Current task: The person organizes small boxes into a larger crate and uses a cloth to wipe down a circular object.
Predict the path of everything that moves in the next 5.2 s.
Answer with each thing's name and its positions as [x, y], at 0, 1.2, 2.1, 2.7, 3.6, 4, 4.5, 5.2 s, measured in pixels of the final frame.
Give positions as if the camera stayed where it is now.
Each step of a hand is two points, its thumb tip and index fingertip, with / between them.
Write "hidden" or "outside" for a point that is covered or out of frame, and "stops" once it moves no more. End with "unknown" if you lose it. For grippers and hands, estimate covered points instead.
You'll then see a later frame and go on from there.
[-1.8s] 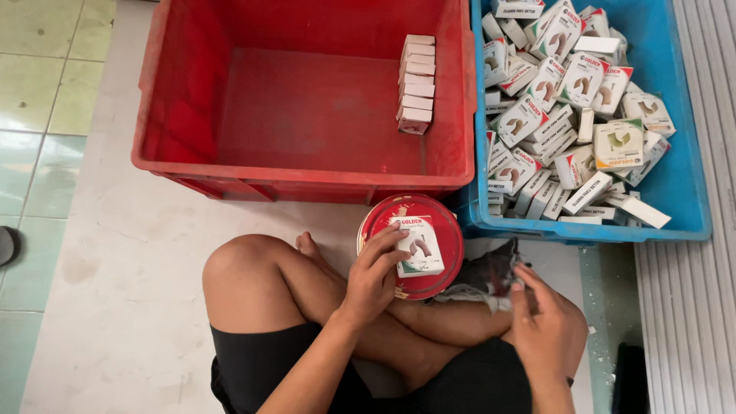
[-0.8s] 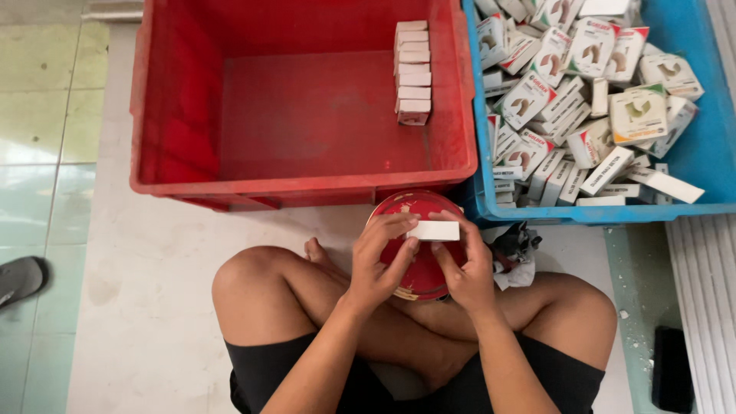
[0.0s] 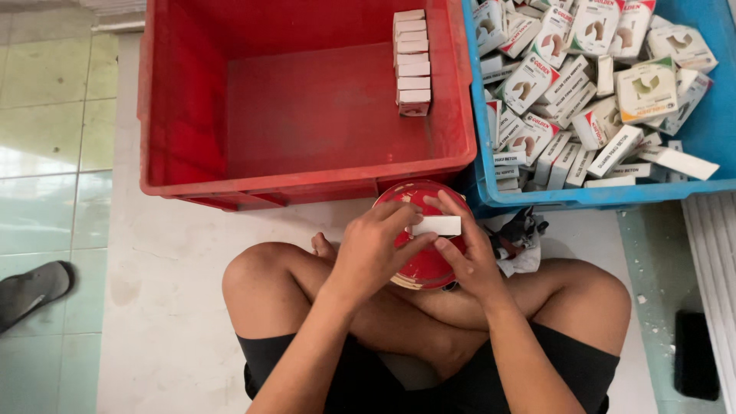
left hand: [429, 236]/[418, 222] [437, 224]/[425, 212] [398, 234]/[423, 215] [397, 240]/[423, 215] [402, 233]/[423, 217] [401, 233]/[421, 219] [418, 238]/[423, 217] [417, 232]/[425, 223]
right hand: [437, 238]/[442, 191] [437, 238]/[443, 213] [480, 226]/[458, 207] [484, 231]/[463, 210] [492, 235]/[471, 212] [493, 233]/[476, 214] [453, 241]/[478, 214] [460, 226]/[455, 218]

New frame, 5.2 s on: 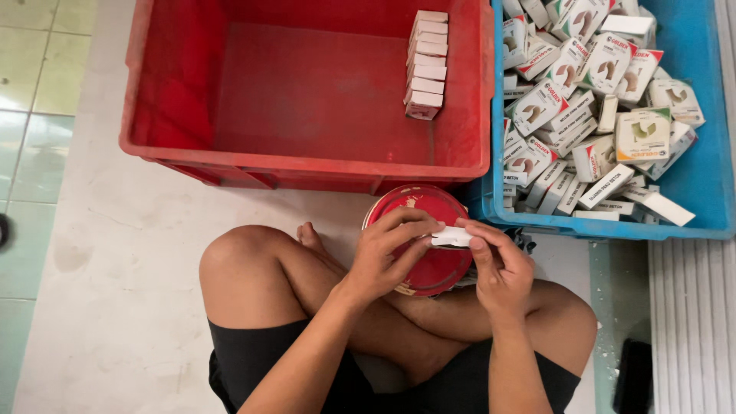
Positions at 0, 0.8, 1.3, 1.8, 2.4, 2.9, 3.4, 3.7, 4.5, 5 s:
white Golden cable clip box: [452, 237] [444, 237] [448, 236] [449, 226] [438, 230] [439, 232] [437, 231] [437, 232] [438, 232] [434, 224]
left hand: [432, 238]/[442, 229] [432, 246]/[442, 239] [431, 243]/[439, 239] [430, 235]/[441, 226] [438, 265]/[429, 190] [429, 273]/[431, 192] [429, 272]/[422, 194] [430, 271]/[425, 199] [418, 270]/[427, 214] [431, 240]/[432, 199]
right hand: [471, 237]/[465, 228] [465, 243]/[459, 235] [448, 244]/[453, 235] [442, 243]/[466, 220] [458, 231]/[470, 197] [434, 276]/[473, 198] [433, 276]/[481, 195] [430, 278]/[480, 203] [418, 270]/[459, 199] [431, 262]/[477, 193]

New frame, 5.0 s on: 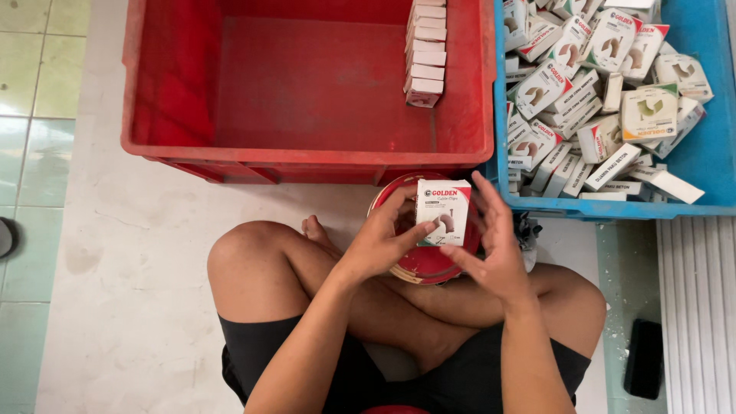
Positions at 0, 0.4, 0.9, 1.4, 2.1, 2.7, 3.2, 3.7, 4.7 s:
white Golden cable clip box: [442, 213] [443, 214] [440, 215] [439, 214] [443, 217] [444, 222] [441, 229] [448, 226] [436, 75]
left hand: [439, 229]/[438, 188] [437, 225]/[435, 172] [434, 223]/[432, 172] [430, 221]/[430, 174] [438, 231]/[431, 175] [446, 234]/[444, 188] [430, 221]/[427, 190] [438, 230]/[439, 207] [419, 110]/[427, 85]
right hand: [439, 251]/[484, 180] [455, 241]/[474, 195] [458, 240]/[470, 197] [459, 239]/[466, 198] [460, 236]/[464, 201] [455, 229]/[441, 222] [456, 237]/[460, 191] [456, 238]/[467, 198] [445, 94]/[439, 90]

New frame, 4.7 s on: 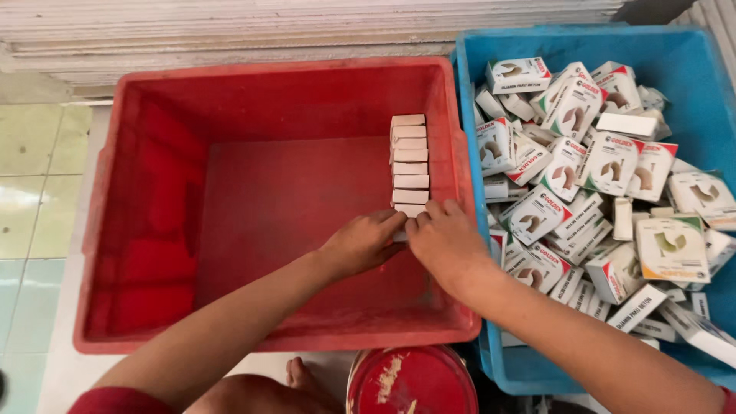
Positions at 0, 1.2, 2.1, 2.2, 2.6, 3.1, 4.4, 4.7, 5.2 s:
white Golden cable clip box: [536, 215] [536, 215] [536, 215] [536, 215] [535, 220] [569, 212] outside [414, 411] outside
left hand: [397, 247]/[404, 221] [403, 234]/[398, 195] [537, 317]/[544, 315] [553, 288]/[551, 276] [524, 214]/[536, 180] [567, 206]/[565, 180] outside/[400, 372] outside/[395, 372] outside/[396, 371]
right hand: [423, 236]/[416, 231] [411, 266]/[412, 242] [515, 348]/[519, 324] [530, 320]/[534, 292] [540, 261]/[562, 204] [565, 252]/[594, 186] outside/[424, 368] outside/[435, 370] outside/[426, 403]

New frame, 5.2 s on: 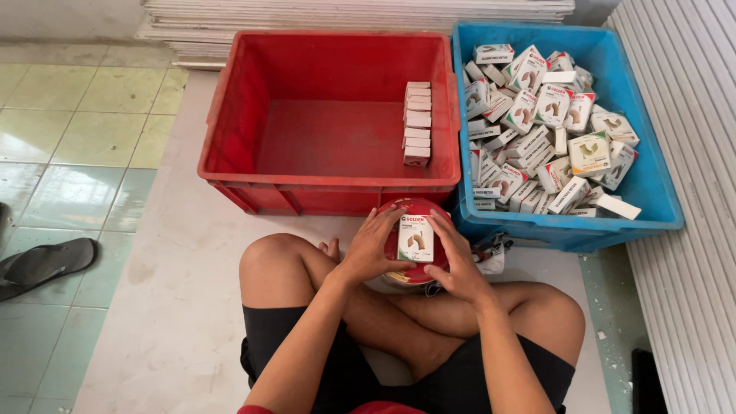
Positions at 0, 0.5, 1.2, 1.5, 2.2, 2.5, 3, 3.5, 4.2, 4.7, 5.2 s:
gray and white cloth: [489, 254] [489, 254] [489, 254] [476, 263] [472, 258] [438, 261] [444, 275] [446, 268] [451, 262] [441, 261] [452, 268]
left hand: [414, 269]/[407, 209] [417, 260]/[410, 211] [406, 221]/[411, 212] [421, 249]/[409, 209] [421, 276]/[410, 215] [415, 273]/[410, 216] [415, 276]/[409, 216] [412, 275]/[411, 216] [410, 273]/[411, 217] [411, 275]/[407, 215] [416, 270]/[411, 208]
right hand: [422, 267]/[426, 217] [417, 262]/[429, 212] [462, 239]/[456, 223] [463, 294]/[464, 268] [483, 260]/[489, 246] [413, 271]/[423, 262] [454, 265]/[441, 229] [449, 250]/[429, 220] [434, 268]/[410, 242] [437, 248]/[413, 219] [465, 251]/[447, 216]

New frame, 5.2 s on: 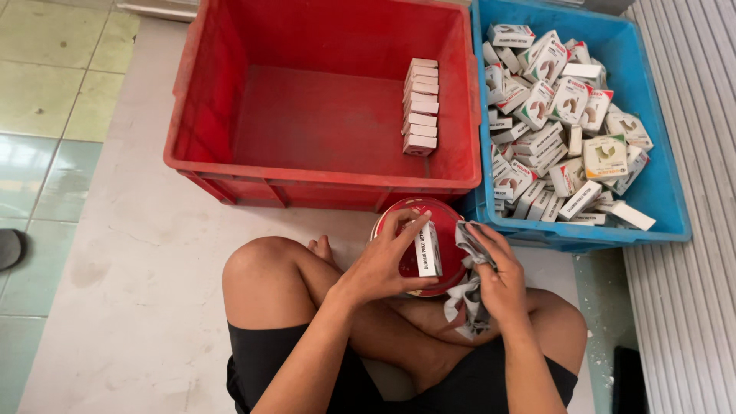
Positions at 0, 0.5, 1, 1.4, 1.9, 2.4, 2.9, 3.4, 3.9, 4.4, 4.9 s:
white Golden cable clip box: [427, 248] [437, 243] [441, 255] [435, 245] [441, 251] [432, 248] [428, 250] [429, 242] [427, 248] [436, 243] [435, 241]
gray and white cloth: [470, 282] [470, 282] [466, 265] [481, 285] [464, 256] [482, 286] [469, 270] [458, 289] [471, 265] [478, 282] [470, 279]
left hand: [436, 286]/[430, 215] [429, 283]/[433, 217] [439, 284]/[436, 215] [424, 285]/[428, 216] [442, 283]/[430, 216] [438, 280]/[435, 224] [425, 282]/[420, 220] [419, 278]/[413, 217] [419, 278]/[414, 214] [446, 284]/[442, 235] [429, 255]/[425, 228]
right hand: [483, 262]/[466, 224] [477, 293]/[439, 265] [463, 254]/[435, 221] [473, 289]/[434, 268] [464, 242]/[441, 210] [492, 278]/[456, 251] [450, 250]/[429, 219] [460, 290]/[428, 254] [434, 249]/[420, 214] [487, 258]/[473, 212] [483, 264]/[467, 224]

